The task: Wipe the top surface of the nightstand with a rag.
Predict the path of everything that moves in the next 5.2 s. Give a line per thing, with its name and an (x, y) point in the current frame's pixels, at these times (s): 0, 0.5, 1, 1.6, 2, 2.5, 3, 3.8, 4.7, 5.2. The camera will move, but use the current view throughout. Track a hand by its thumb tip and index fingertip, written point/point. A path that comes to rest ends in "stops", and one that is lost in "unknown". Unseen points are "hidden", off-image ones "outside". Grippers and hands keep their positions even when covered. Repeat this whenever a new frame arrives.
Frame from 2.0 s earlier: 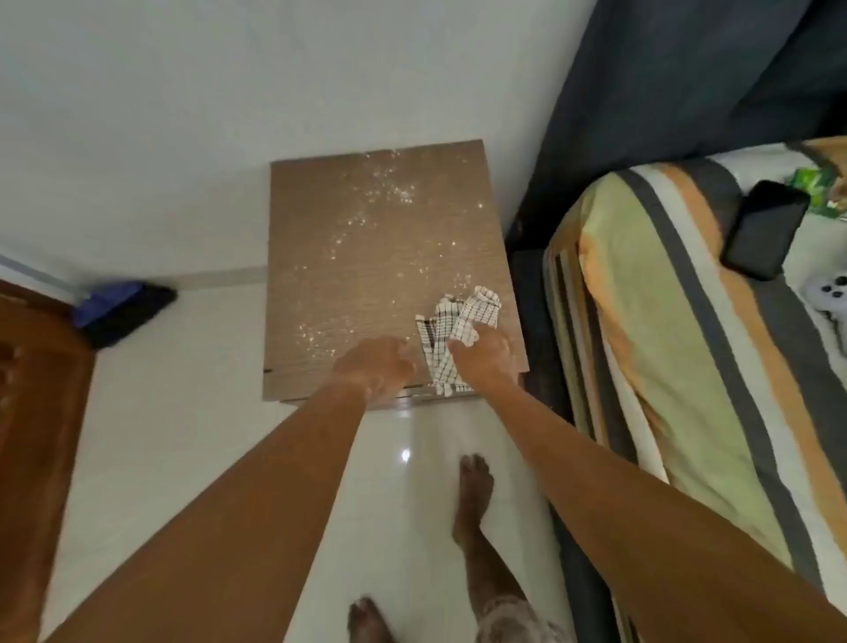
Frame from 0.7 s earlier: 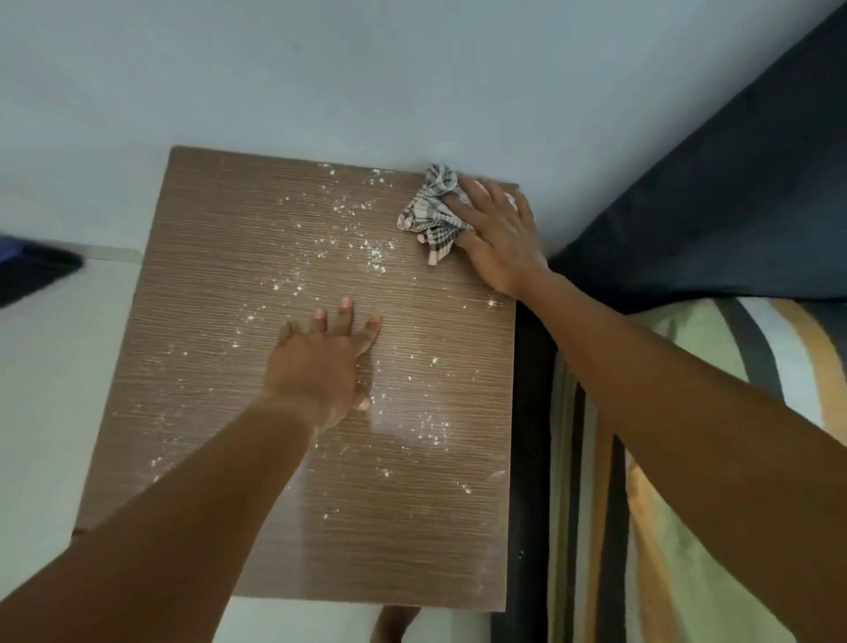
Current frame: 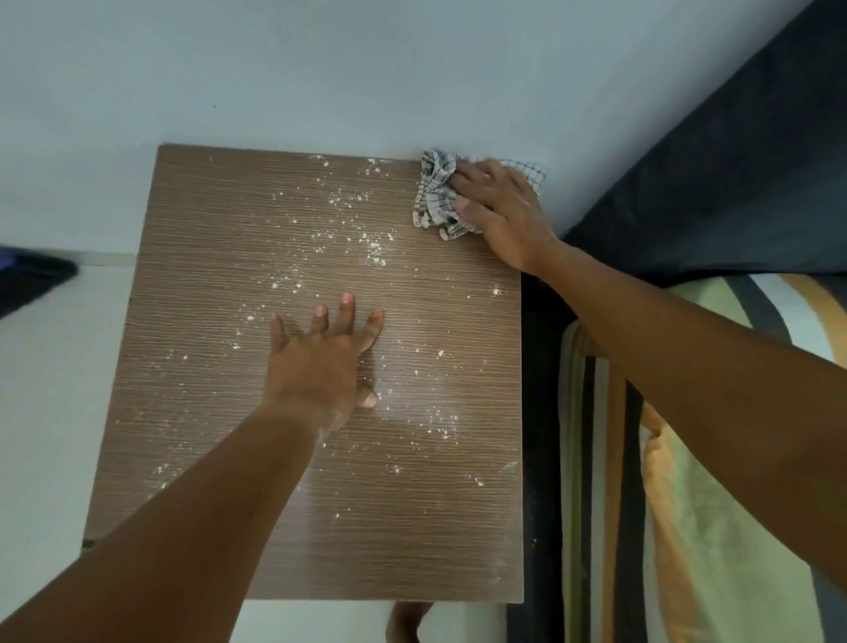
checkered rag: (457, 194) (460, 207) (444, 474) (402, 614) (438, 626) (469, 186) (406, 185) (348, 506) outside (491, 309)
left hand: (377, 389)/(380, 298) (378, 393)/(381, 302) (351, 517)/(345, 467) (349, 560)/(326, 491) (336, 560)/(329, 505) (322, 382)/(319, 289) (322, 376)/(316, 286) (248, 577)/(263, 491) (255, 592)/(244, 518) (318, 383)/(314, 309)
right hand: (462, 201)/(450, 181) (432, 208)/(445, 182) (400, 483)/(416, 429) (384, 642)/(400, 610) (454, 552)/(457, 615) (481, 126)/(486, 184) (365, 188)/(365, 168) (304, 539)/(305, 485) (331, 614)/(334, 632) (523, 264)/(512, 267)

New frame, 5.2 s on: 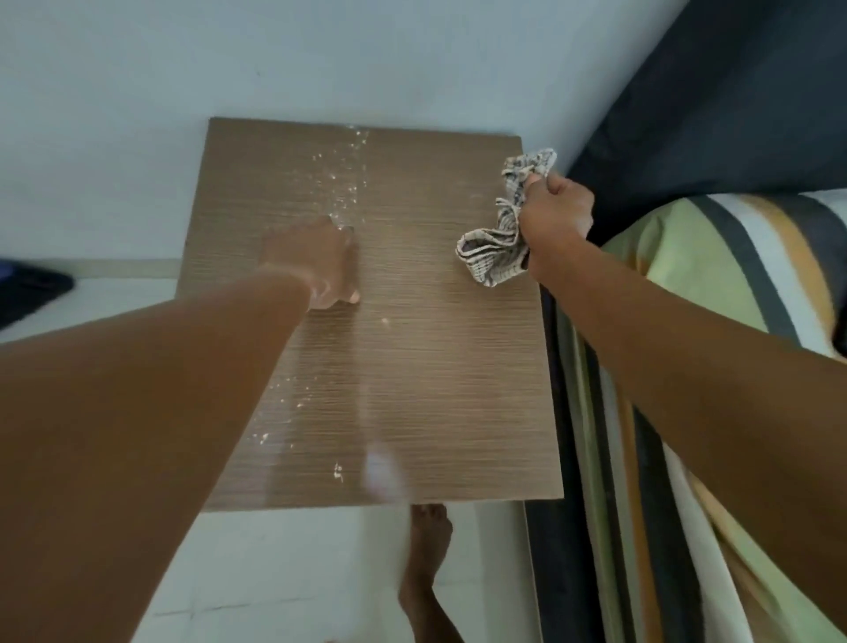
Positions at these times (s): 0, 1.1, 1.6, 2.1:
checkered rag: (506, 225) (317, 197) (286, 409) (264, 516)
left hand: (362, 295)/(353, 236) (326, 280)/(307, 226) (250, 421)/(244, 340) (249, 430)/(246, 354)
right hand: (531, 178)/(521, 185) (323, 182)/(304, 155) (289, 423)/(277, 376) (296, 535)/(270, 504)

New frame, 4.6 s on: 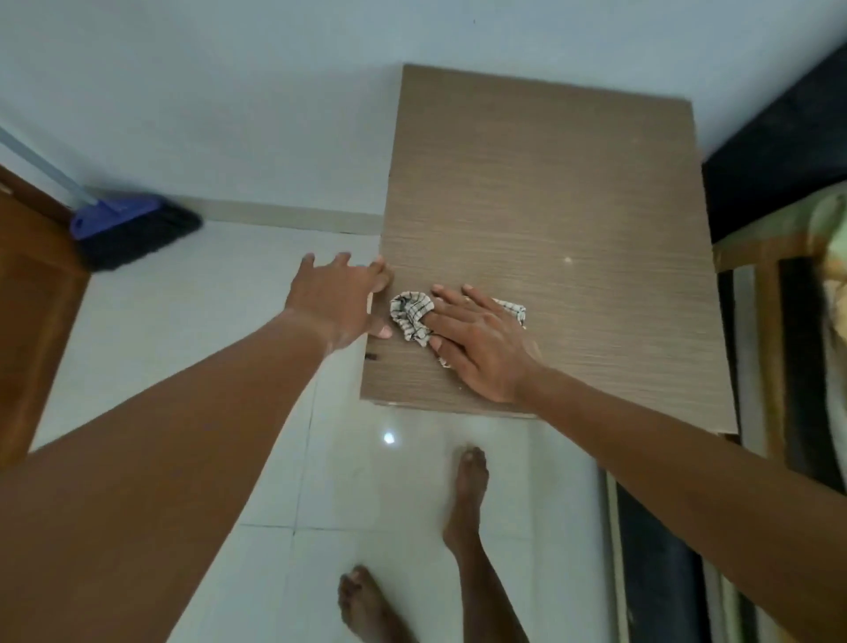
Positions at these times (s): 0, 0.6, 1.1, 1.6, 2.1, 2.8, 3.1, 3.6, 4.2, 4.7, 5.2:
checkered rag: (430, 321) (423, 414) (456, 208) (427, 368) (517, 313) (680, 392) (491, 376) (519, 381) (671, 384) (551, 361) (401, 354)
left hand: (394, 328)/(388, 262) (390, 333)/(377, 291) (385, 334)/(373, 298) (371, 405)/(371, 373) (414, 411)/(409, 346) (424, 427)/(409, 349) (425, 415)/(401, 356) (469, 418)/(451, 369) (511, 413)/(478, 375) (424, 396)/(369, 359) (372, 405)/(362, 378)
right hand: (435, 335)/(422, 320) (468, 412)/(424, 392) (413, 221)/(398, 181) (404, 397)/(375, 377) (476, 320)/(468, 285) (645, 364)/(672, 340) (448, 379)/(451, 340) (486, 394)/(471, 357) (646, 381)/(637, 352) (503, 357)/(517, 313) (367, 361)/(345, 330)

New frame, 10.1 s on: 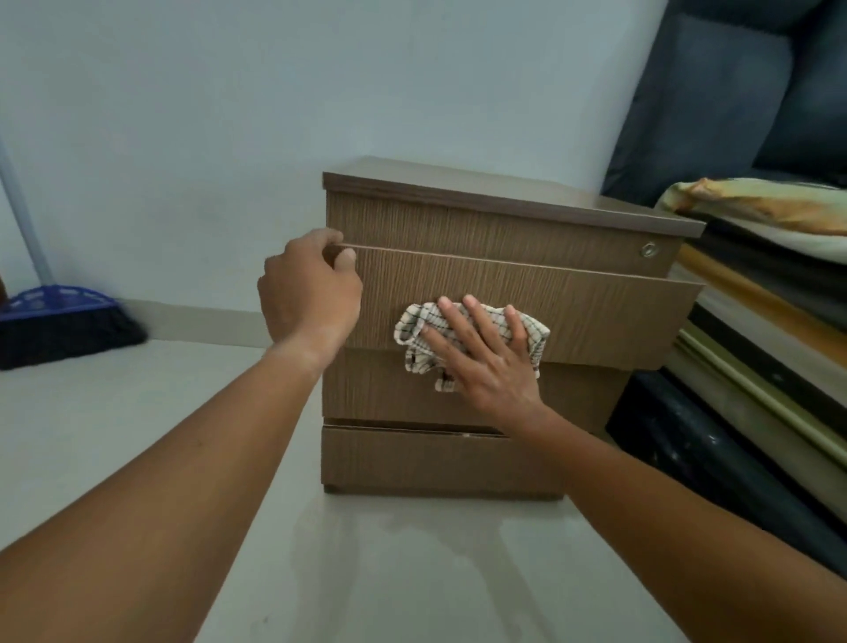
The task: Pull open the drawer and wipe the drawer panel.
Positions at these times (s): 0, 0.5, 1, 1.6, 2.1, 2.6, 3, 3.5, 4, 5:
checkered rag: (470, 339) (530, 293) (627, 360) (535, 376) (525, 380) (621, 378) (606, 432) (630, 382) (513, 370) (654, 360)
wood-grain drawer: (503, 309) (487, 298) stops
wood-grain drawer: (457, 400) (457, 400) (475, 392) (463, 405) (464, 408) (463, 407) (465, 406) (464, 407) (456, 404) (462, 392)
left hand: (343, 244)/(341, 234) (480, 309)/(466, 259) (501, 370)/(491, 348) (467, 357)/(466, 355) (474, 362)/(469, 375) (499, 366)/(498, 365) (496, 366)/(493, 362) (494, 366)/(491, 362) (484, 371)/(483, 361) (483, 357)/(478, 352)
right hand: (447, 359)/(430, 320) (546, 286)/(559, 256) (641, 362)/(634, 358) (514, 380)/(506, 352) (487, 378)/(486, 367) (633, 384)/(652, 368) (591, 414)/(596, 426) (578, 377)/(572, 378) (502, 367)/(498, 365) (669, 382)/(654, 378)

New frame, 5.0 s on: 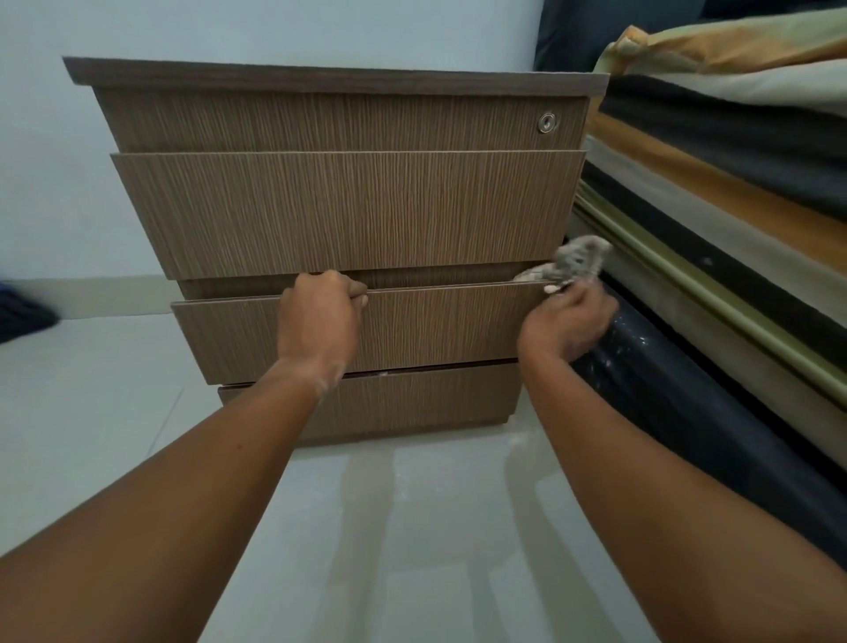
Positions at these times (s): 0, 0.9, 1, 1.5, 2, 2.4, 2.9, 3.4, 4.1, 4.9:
checkered rag: (572, 262) (544, 313) (538, 324) (468, 348) (366, 292) (268, 304) (363, 341) (297, 380) (455, 373) (466, 418)
wood-grain drawer: (371, 330) (382, 330) (382, 330) (363, 335) (347, 336) (317, 341) (321, 339) (322, 330) (378, 336) (378, 336)
wood-grain drawer: (377, 404) (377, 404) (377, 404) (377, 404) (377, 404) (377, 404) (377, 404) (377, 404) (376, 404) (379, 451)
left hand: (363, 287)/(362, 282) (402, 287)/(403, 276) (402, 286)/(401, 276) (346, 306)/(346, 284) (227, 300)/(245, 293) (118, 291)/(145, 287) (174, 306)/(172, 289) (207, 355)/(173, 297) (343, 411)/(335, 374) (350, 420)/(339, 432)
right hand: (587, 285)/(575, 284) (511, 310)/(543, 307) (527, 326)/(556, 327) (480, 336)/(478, 345) (360, 280)/(368, 285) (207, 340)/(180, 322) (384, 351)/(333, 363) (300, 408)/(241, 411) (447, 395)/(422, 366) (410, 440)/(397, 415)

